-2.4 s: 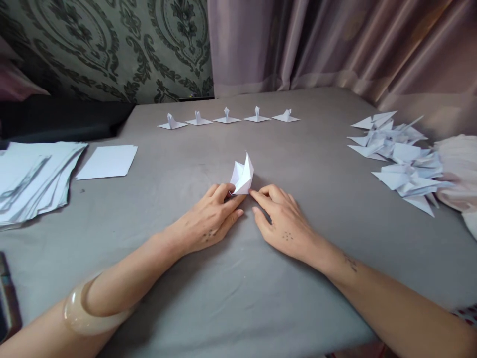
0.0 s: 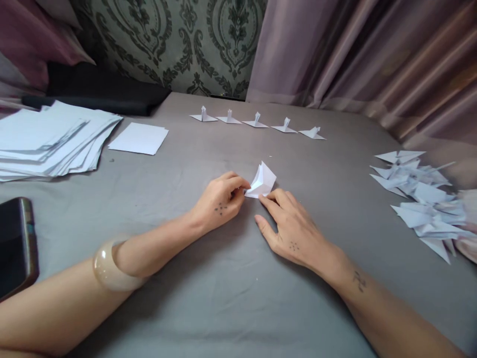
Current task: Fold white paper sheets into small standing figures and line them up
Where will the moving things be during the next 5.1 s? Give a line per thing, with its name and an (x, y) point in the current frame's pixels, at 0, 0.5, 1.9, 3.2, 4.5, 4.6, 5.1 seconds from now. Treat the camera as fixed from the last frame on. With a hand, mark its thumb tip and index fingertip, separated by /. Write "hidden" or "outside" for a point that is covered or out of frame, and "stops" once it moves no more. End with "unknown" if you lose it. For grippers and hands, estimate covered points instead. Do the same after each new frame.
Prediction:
white folded paper figure: (262, 182) (263, 183) (272, 193) (267, 192) (267, 198) (267, 198) (266, 195)
left hand: (240, 190)/(250, 192) (240, 190)/(249, 193) (258, 183)/(256, 178) (263, 186)/(258, 176) (264, 195)/(269, 192) stops
right hand: (259, 217)/(257, 198) (266, 214)/(265, 204) (294, 201)/(280, 197) (279, 200)/(275, 191) (278, 198)/(270, 192) (278, 198)/(270, 192) (277, 202)/(266, 188)

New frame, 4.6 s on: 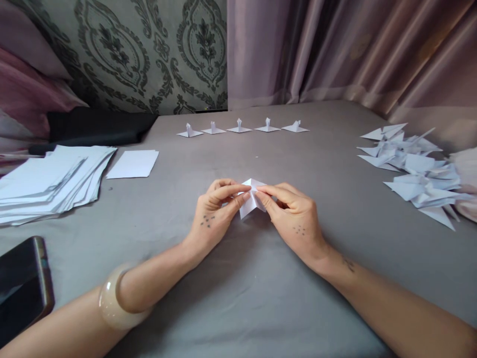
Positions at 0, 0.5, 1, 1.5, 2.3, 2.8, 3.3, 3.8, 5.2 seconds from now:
left hand: (248, 194)/(252, 191) (247, 194)/(251, 191) (247, 194)/(251, 192) (246, 193)/(249, 192) (248, 197)/(250, 196) (247, 199)/(251, 198) (245, 200)/(249, 200) stops
right hand: (261, 195)/(254, 190) (261, 198)/(249, 187) (259, 198)/(251, 193) (261, 196)/(254, 193) (261, 198)/(252, 197) (262, 199)/(255, 199) (263, 202)/(252, 202) (263, 202)/(252, 202) (257, 204)/(250, 200)

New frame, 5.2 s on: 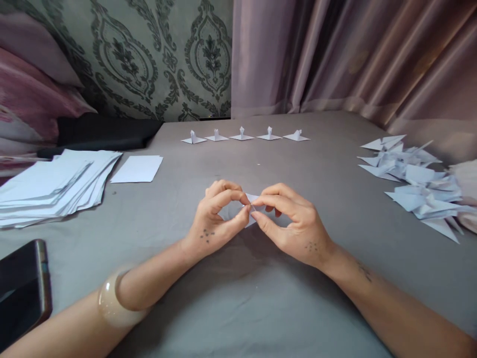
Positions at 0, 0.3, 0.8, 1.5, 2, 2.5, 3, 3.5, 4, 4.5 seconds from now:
white folded paper figure: (251, 210) (254, 213) (255, 214) (257, 211) (256, 205) (254, 208) (257, 218) (257, 198) (261, 204) (261, 207)
left hand: (248, 208)/(250, 208) (250, 208)/(254, 209) (252, 205)/(251, 206) (253, 204)/(249, 200) (253, 204)/(250, 205) (251, 201)/(247, 203) (261, 217)/(259, 216) (258, 207)/(250, 204) (260, 207)/(255, 205) (264, 211)/(260, 207)
right hand: (260, 212)/(252, 208) (263, 209)/(256, 208) (262, 205)/(258, 202) (261, 205)/(263, 204) (262, 201)/(264, 200) (259, 202)/(258, 204) (258, 206)/(256, 203) (251, 203)/(250, 202) (258, 205)/(260, 209) (259, 205)/(260, 204)

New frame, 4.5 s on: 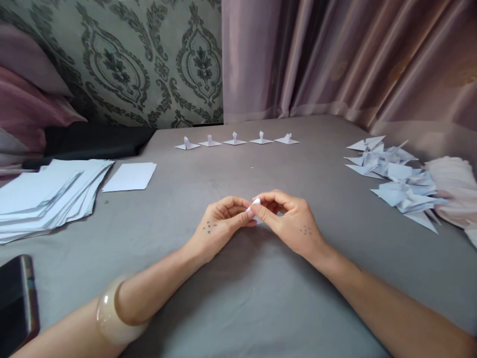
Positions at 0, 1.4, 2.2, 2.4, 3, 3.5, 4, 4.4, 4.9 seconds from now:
left hand: (258, 213)/(254, 209) (253, 210)/(247, 203) (246, 210)/(245, 207) (242, 210)/(246, 209) (242, 210)/(246, 207) (249, 212)/(249, 207) (250, 212)/(250, 209) (250, 212)/(250, 212) (248, 212)/(248, 215)

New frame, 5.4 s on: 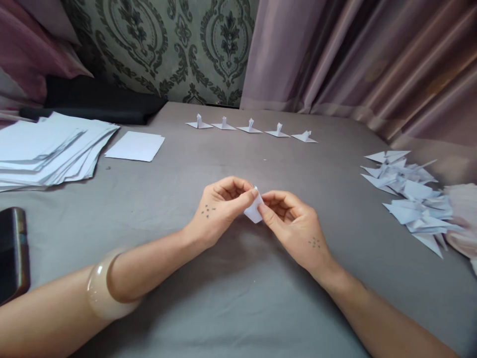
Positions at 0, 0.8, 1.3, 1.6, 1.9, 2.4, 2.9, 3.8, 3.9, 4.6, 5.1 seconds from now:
white folded paper figure: (255, 207) (255, 212) (264, 198) (261, 192) (263, 196) (261, 204) (263, 209) (265, 199) (267, 198) (259, 191) (251, 182)
left hand: (259, 194)/(253, 197) (261, 196)/(255, 184) (266, 201)/(255, 212) (262, 200)/(254, 208) (261, 196)/(254, 209) (262, 197)/(256, 205) (267, 204)/(254, 208) (267, 211)/(258, 206) (268, 210)/(258, 206) (262, 192)/(256, 200) (243, 181)/(247, 187)
right hand: (260, 208)/(264, 202) (257, 209)/(260, 212) (267, 199)/(267, 204) (280, 187)/(272, 193) (270, 204)/(262, 199) (274, 192)/(263, 195) (264, 204)/(261, 208) (269, 196)/(267, 190) (262, 202)/(260, 201) (267, 186)/(259, 193) (262, 184)/(249, 185)

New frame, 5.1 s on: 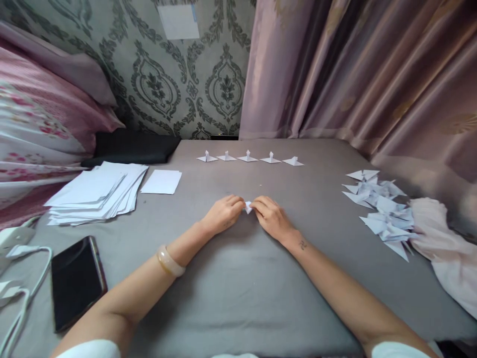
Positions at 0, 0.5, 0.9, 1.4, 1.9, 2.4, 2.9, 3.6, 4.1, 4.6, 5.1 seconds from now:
left hand: (242, 207)/(246, 211) (243, 211)/(246, 211) (242, 207)/(244, 210) (242, 208)/(244, 210) (242, 206)/(243, 209) (243, 207)/(242, 209) (243, 206)/(244, 205) (236, 214)/(241, 215) (239, 215)/(246, 211) (251, 218)/(249, 211) (253, 220)/(248, 214)

